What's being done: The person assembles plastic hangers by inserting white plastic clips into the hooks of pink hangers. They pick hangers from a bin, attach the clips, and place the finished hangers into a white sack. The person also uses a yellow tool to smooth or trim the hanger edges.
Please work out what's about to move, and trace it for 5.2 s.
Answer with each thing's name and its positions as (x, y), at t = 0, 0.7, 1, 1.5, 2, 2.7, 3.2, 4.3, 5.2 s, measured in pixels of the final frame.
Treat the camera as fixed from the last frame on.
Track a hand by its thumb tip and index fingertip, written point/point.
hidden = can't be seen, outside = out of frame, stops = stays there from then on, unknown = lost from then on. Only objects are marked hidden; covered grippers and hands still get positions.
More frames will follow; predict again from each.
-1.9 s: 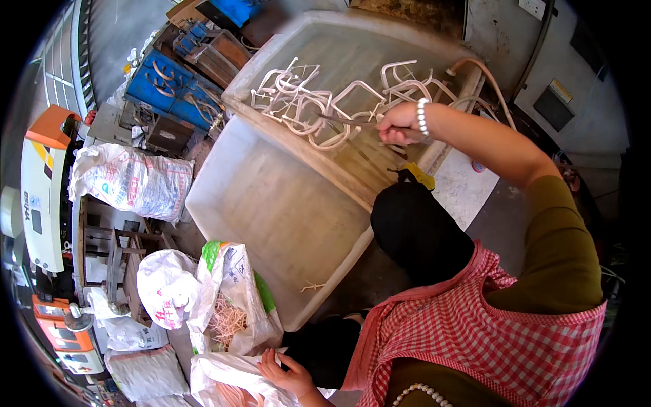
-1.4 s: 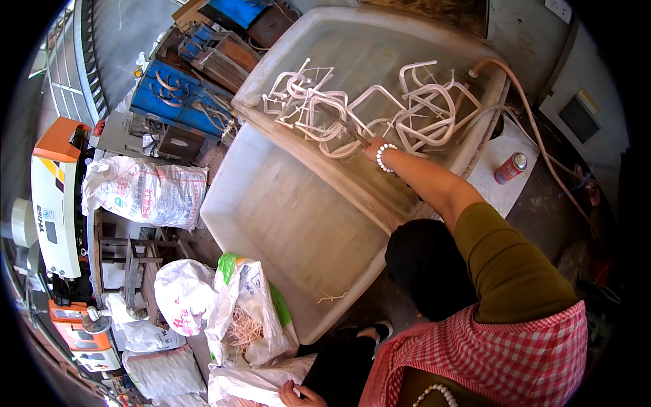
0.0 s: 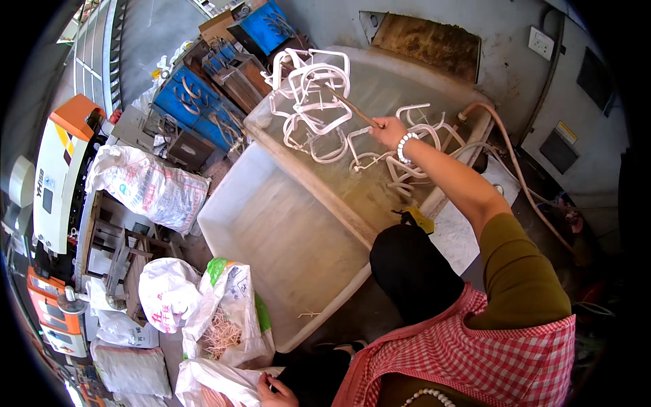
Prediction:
long thin wooden stick: (356, 111) (303, 34) (305, 108) (347, 248) (425, 122) (488, 148) (480, 152) (393, 172) (420, 195)
large tangle of pink plastic hangers: (310, 97) (231, 63) (199, 131) (305, 254) (309, 250) stops
small tangle of pale pink plastic hangers: (422, 142) (422, 142) (422, 142) (422, 142) (422, 142) (414, 140) (406, 137) (342, 145) (346, 146)
right hand: (369, 131)/(368, 128) (356, 63)/(344, 51) (385, 128)/(362, 110) (402, 214)/(391, 208) (503, 105)/(487, 91) (529, 153)/(525, 144) (516, 169)/(514, 160) (413, 181)/(409, 170) (455, 217)/(451, 215)

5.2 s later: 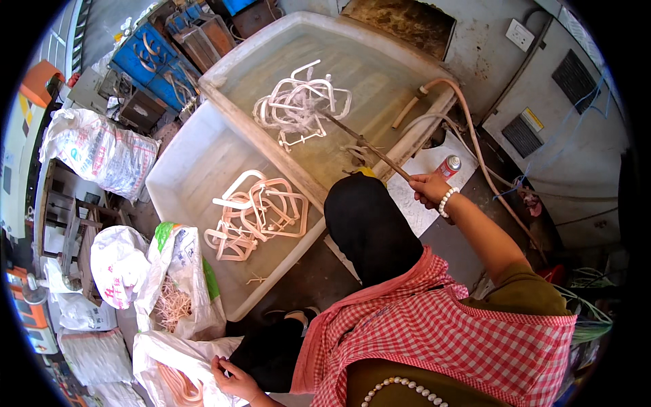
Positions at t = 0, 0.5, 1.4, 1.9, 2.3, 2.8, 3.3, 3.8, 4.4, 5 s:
long thin wooden stick: (374, 152) (357, 128) (322, 143) (373, 109) (233, 149) (287, 199) stops
large tangle of pink plastic hangers: (256, 214) (256, 214) (256, 214) (256, 214) (256, 214) (256, 214) (256, 214) (240, 230) (189, 272) (189, 272)
small tangle of pale pink plastic hangers: (300, 105) (300, 102) (288, 102) (273, 103) stops
stack of U-shaped pink hangers: hidden hidden hidden hidden hidden hidden (275, 209) (264, 222) (196, 251) (196, 240)
left hand: (220, 363)/(215, 358) (221, 364)/(217, 361) (221, 363)/(217, 359) (211, 343)/(207, 339) (219, 273)/(215, 267) (219, 283)/(212, 277) (220, 280)/(214, 274) (228, 285)/(221, 279) (220, 272)/(191, 264) (179, 266)/(177, 260)
right hand: (409, 182)/(405, 180) (372, 147)/(375, 154) (356, 167)/(358, 162) (414, 123)/(405, 112) (307, 171)/(295, 155) (305, 216)/(309, 209) (279, 234)/(285, 229) (284, 232)/(281, 230) (190, 239)/(190, 247) (240, 196)/(244, 189)

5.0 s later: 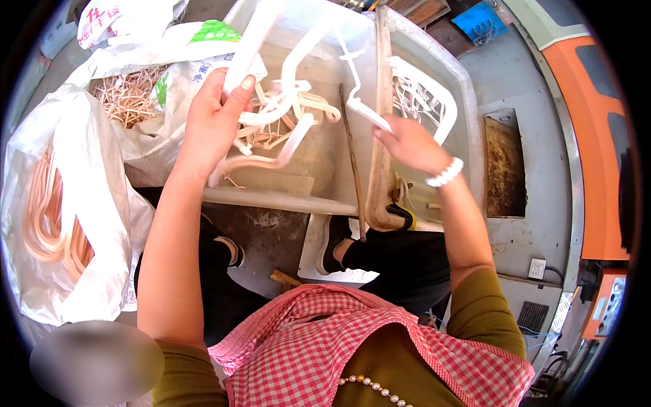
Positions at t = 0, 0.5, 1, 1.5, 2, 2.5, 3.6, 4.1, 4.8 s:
stack of U-shaped pink hangers: (295, 92) (264, 95) (280, 115) (283, 138) (306, 135) (280, 132) (378, 113) (328, 146) (316, 154)
left hand: (248, 84)/(247, 75) (232, 61)/(237, 70) (217, 68)/(225, 77) (223, 74)/(226, 84) (282, 96)/(275, 102) (276, 90)/(270, 102) (259, 100)/(265, 118) (230, 89)/(249, 93) (324, 132)/(323, 147)
right hand: (379, 130)/(379, 127) (374, 94)/(362, 95) (344, 114)/(333, 110) (371, 107)/(345, 101) (377, 109)/(372, 104) (278, 174)/(281, 171) (368, 106)/(372, 115) (342, 124)/(322, 130) (305, 181)/(301, 170)

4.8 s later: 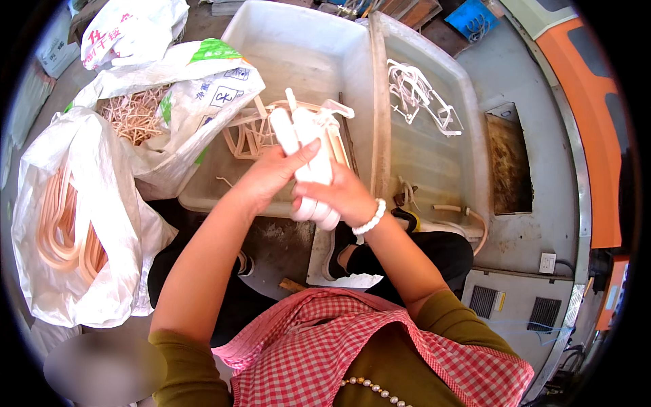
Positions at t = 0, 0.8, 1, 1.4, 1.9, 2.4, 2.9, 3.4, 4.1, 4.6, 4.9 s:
stack of U-shaped pink hangers: (310, 163) (301, 197) (274, 179) (270, 159) (275, 175) (289, 153) (280, 156) (300, 167) (274, 149) (272, 154) (289, 159)
thin white plastic sprue pieces: hidden (349, 173) (333, 163) (321, 145) (339, 149) hidden hidden hidden hidden (334, 159) (336, 160)
left hand: (315, 142)/(318, 155) (319, 231)/(317, 228) (288, 210)/(285, 205) (271, 166)/(266, 165) (289, 185)/(281, 184) (318, 149)/(310, 155) (305, 145)/(299, 137) (324, 186)/(325, 175) (308, 191)/(309, 178) (305, 168)/(298, 163) (311, 161)/(308, 157)
right hand: (301, 189)/(298, 178) (327, 164)/(312, 146) (348, 166)/(344, 153) (372, 182)/(375, 171) (383, 156)/(392, 152) (361, 104)/(367, 121) (301, 155)/(301, 131) (314, 146)/(306, 118) (343, 199)/(348, 191) (344, 165)/(357, 161) (349, 167)/(333, 141)

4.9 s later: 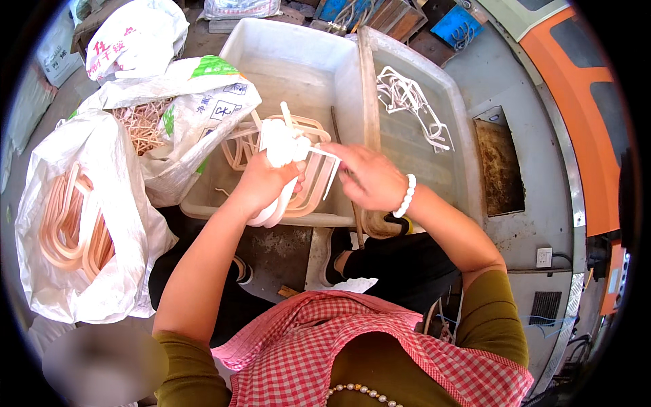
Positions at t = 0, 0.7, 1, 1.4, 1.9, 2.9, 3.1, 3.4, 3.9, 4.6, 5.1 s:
stack of U-shaped pink hangers: (285, 165) (247, 145) (284, 155) (270, 162) (276, 168) (237, 172) (241, 173) (250, 179) (260, 185) (262, 187) (259, 179)
U-shaped pink hanger: hidden hidden hidden hidden hidden (298, 135) (324, 140) (343, 148) (331, 188) (328, 213) (353, 184)
thin white plastic sprue pieces: (328, 163) (361, 205) (360, 144) (338, 143) (450, 69) hidden hidden hidden hidden hidden hidden
left hand: (305, 166)/(302, 163) (282, 160)/(276, 146) (310, 180)/(307, 171) (294, 190)/(292, 177) (293, 169)/(291, 165) (250, 160)/(250, 163) (255, 160)/(253, 162) (261, 158)/(262, 162) (267, 153)/(275, 156) (273, 202)/(274, 183) (268, 179)/(260, 167)
right hand: (340, 169)/(324, 146) (361, 204)/(343, 216) (339, 139)/(328, 114) (329, 143)/(328, 141) (486, 83)/(469, 36) (289, 157)/(295, 150) (331, 112)/(332, 124) (360, 111)/(361, 127) (377, 172)/(364, 184) (362, 160)/(368, 151) (376, 201)/(375, 191)

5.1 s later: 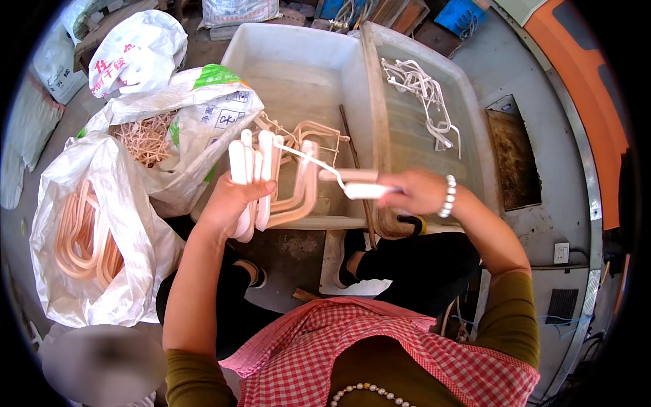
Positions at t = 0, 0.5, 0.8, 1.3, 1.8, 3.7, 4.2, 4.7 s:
stack of U-shaped pink hangers: (264, 185) (269, 178) (281, 177) (280, 178) (284, 182) (255, 191) (285, 202) (311, 224)
U-shaped pink hanger: (361, 186) (392, 116) (313, 170) (304, 168) (304, 172) (331, 185) (354, 195) (326, 211)
left hand: (273, 186)/(266, 173) (286, 183)/(276, 170) (299, 177)/(296, 165) (307, 192)/(292, 169) (303, 192)/(291, 169) (278, 169)/(279, 170) (253, 146)/(299, 177) (320, 242)/(345, 227)
right hand: (385, 203)/(383, 193) (374, 104)/(375, 116) (312, 166)/(311, 156) (304, 149)/(298, 137) (328, 131)/(327, 127) (323, 191)/(316, 188) (361, 209)/(346, 202) (305, 205)/(289, 178)

